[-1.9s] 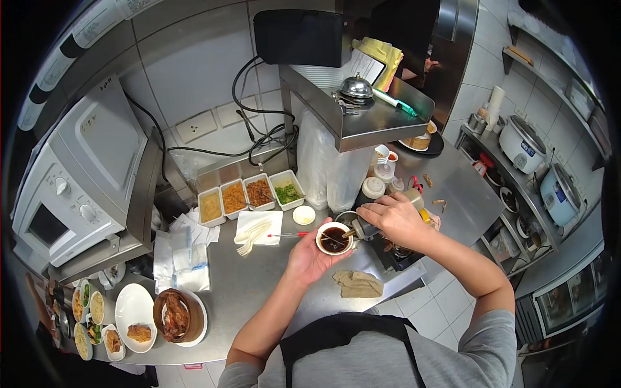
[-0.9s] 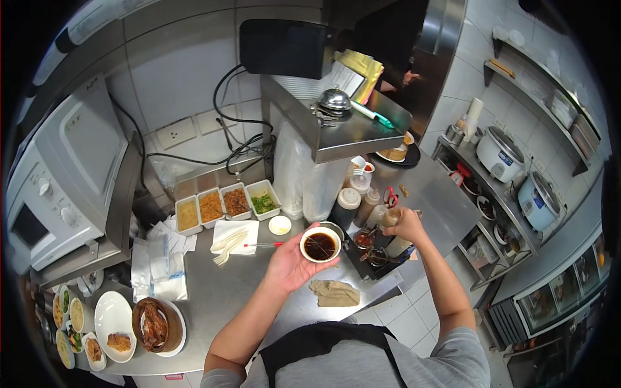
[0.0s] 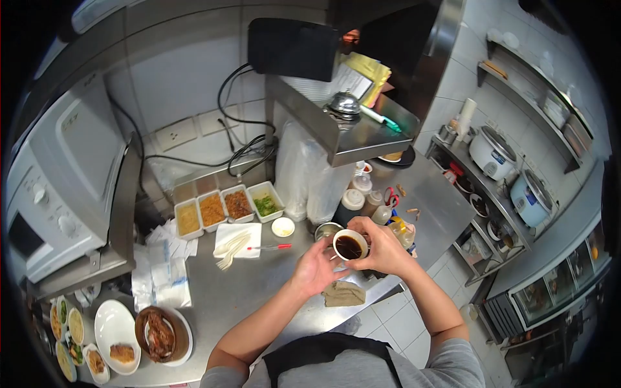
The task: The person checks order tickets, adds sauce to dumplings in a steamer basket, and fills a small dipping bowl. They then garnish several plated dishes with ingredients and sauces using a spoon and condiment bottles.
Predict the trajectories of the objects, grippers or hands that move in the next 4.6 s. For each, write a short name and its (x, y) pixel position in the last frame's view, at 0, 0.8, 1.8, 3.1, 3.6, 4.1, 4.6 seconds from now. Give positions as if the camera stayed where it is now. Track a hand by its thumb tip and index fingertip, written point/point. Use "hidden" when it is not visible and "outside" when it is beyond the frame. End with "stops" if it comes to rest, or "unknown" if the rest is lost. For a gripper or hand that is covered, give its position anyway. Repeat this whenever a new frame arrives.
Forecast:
small dipping bowl of dark sauce: (349, 245) (410, 183) hidden hidden hidden hidden hidden
bamboo steamer of food on a white plate: (163, 335) (163, 335) (163, 335) (183, 339) (209, 326) stops
short printed order ticket: hidden hidden outside outside outside outside (243, 46)
red pen: (270, 247) (270, 247) (270, 247) (270, 247) (270, 247) (264, 247) (301, 272)
left hand: (325, 240)/(339, 236) (285, 291)/(283, 286) (204, 370)/(195, 369) (166, 364)/(171, 357) (172, 330)/(178, 325) (156, 63)/(169, 31) (172, 53)/(212, 50)
right hand: (349, 263)/(353, 223) (409, 189)/(413, 173) (416, 166)/(413, 160) (210, 334)/(206, 328) (264, 331)/(256, 331) (279, 250)/(276, 247) (297, 283)/(300, 294)

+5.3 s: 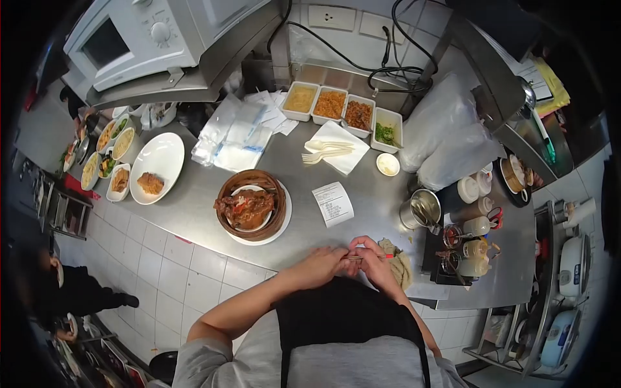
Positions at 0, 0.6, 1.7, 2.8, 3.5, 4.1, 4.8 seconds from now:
red pen: (373, 256) (377, 244) (370, 254) (371, 251) (371, 248) (385, 261) (386, 230)
left hand: (348, 264)/(348, 254) (344, 252)/(344, 252) (328, 212)/(328, 206) unknown
right hand: (361, 248)/(350, 250) (378, 237)/(369, 241) (369, 261)/(366, 256) (375, 262)/(371, 258) (377, 256)/(374, 255) (369, 254)/(364, 253) (379, 226)/(375, 224)

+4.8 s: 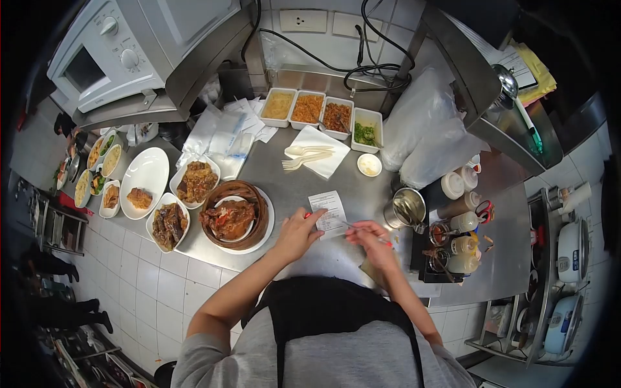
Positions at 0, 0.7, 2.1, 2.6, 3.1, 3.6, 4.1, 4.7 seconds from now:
longer printed order ticket: (328, 213) (327, 213) (320, 211) (327, 216) (397, 72) hidden hidden hidden
red pen: (367, 233) (355, 245) (356, 240) (362, 226) (371, 182) stops
left hand: (324, 233)/(323, 216) (321, 239)/(321, 213) (327, 249)/(329, 229) (317, 225)/(309, 205) (372, 104)/(373, 69) unknown
right hand: (360, 229)/(356, 227) (343, 236)/(344, 236) (340, 236)/(331, 233) (356, 227)/(354, 224) (371, 246)/(372, 231) (374, 251)/(374, 242) (377, 262)/(377, 253) (379, 260)/(381, 255)

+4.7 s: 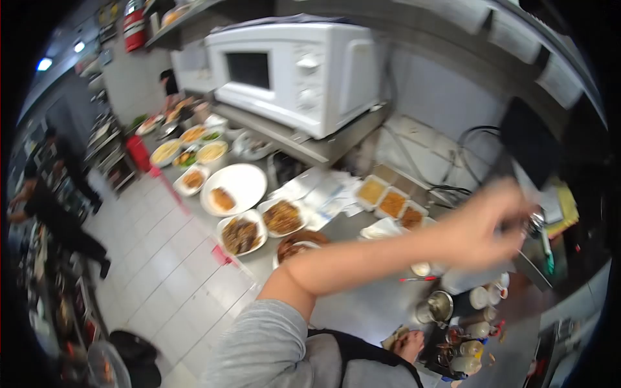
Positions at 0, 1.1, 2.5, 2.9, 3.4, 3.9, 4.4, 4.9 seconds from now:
small white garnish bowl: (421, 269) (420, 264) (375, 283) (367, 285) (337, 269) (284, 262) (272, 194) (276, 191)
square white dish of dark braised eggplant: (242, 234) (234, 238) (368, 311) stops
left hand: (514, 242)/(527, 215) (224, 256)/(227, 247) (376, 266)/(385, 274) (368, 264)/(377, 275) (331, 245)/(344, 253) (275, 239)/(293, 246) (261, 177)/(283, 182) (276, 165)/(290, 181)
right hand: (399, 341)/(403, 337) (424, 273)/(423, 269) (370, 302)/(369, 296) (371, 300)/(373, 295) (388, 296)/(388, 292) (385, 296)/(384, 295) (275, 192)/(272, 186) (279, 187)/(274, 183)

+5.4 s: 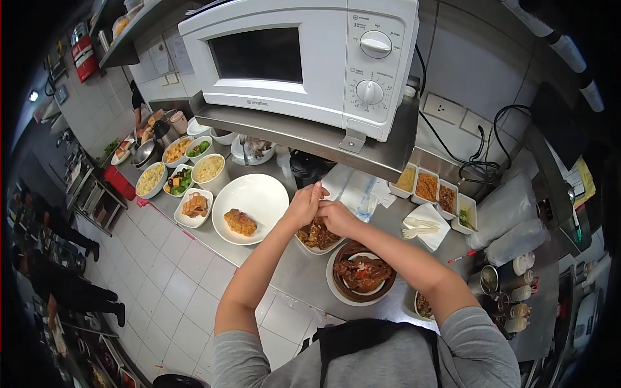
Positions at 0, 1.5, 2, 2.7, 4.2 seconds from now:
small white garnish bowl: (319, 201) (445, 243) (461, 245) stops
square white dish of golden-brown eggplant: (317, 235) (317, 235) (317, 235) (317, 235) (327, 257)
left hand: (319, 181)/(324, 195) (444, 232)/(446, 233) (465, 236)/(459, 233) (395, 319)/(391, 321) (303, 283)/(304, 263)
right hand: (325, 215)/(312, 214) (481, 279)/(480, 274) (469, 226)/(464, 223) (464, 224)/(463, 221) (340, 231)/(334, 226)

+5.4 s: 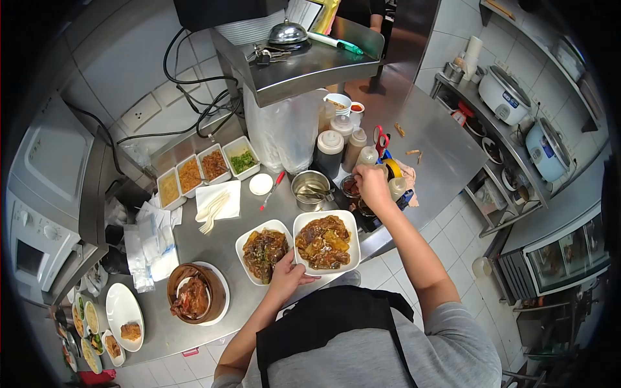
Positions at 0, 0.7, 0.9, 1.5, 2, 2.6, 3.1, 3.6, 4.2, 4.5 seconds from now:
square white dish of golden-brown eggplant: (325, 242) (312, 238) (276, 241) (163, 287) (192, 279) (200, 282) (197, 288) (218, 284) (271, 249) (335, 231)
metal spoon: (356, 186) (332, 219) (299, 220) (261, 241) (312, 200) (332, 198) hidden hidden hidden hidden
left hand: (302, 268)/(306, 249) (290, 263)/(289, 242) (259, 270)/(262, 253) (165, 325)/(158, 306) (190, 318)/(186, 298) (199, 322)/(191, 300) (198, 328)/(191, 306) (212, 322)/(205, 299) (253, 287)/(246, 257) (293, 219)/(286, 190)
right hand: (359, 176)/(357, 173) (363, 209)/(361, 208) (332, 206)/(331, 202) (287, 235)/(284, 233) (340, 194)/(340, 192) (340, 200)/(341, 197) (270, 283)/(268, 280) (323, 256)/(323, 253) (308, 266)/(297, 251) (373, 250)/(361, 228)

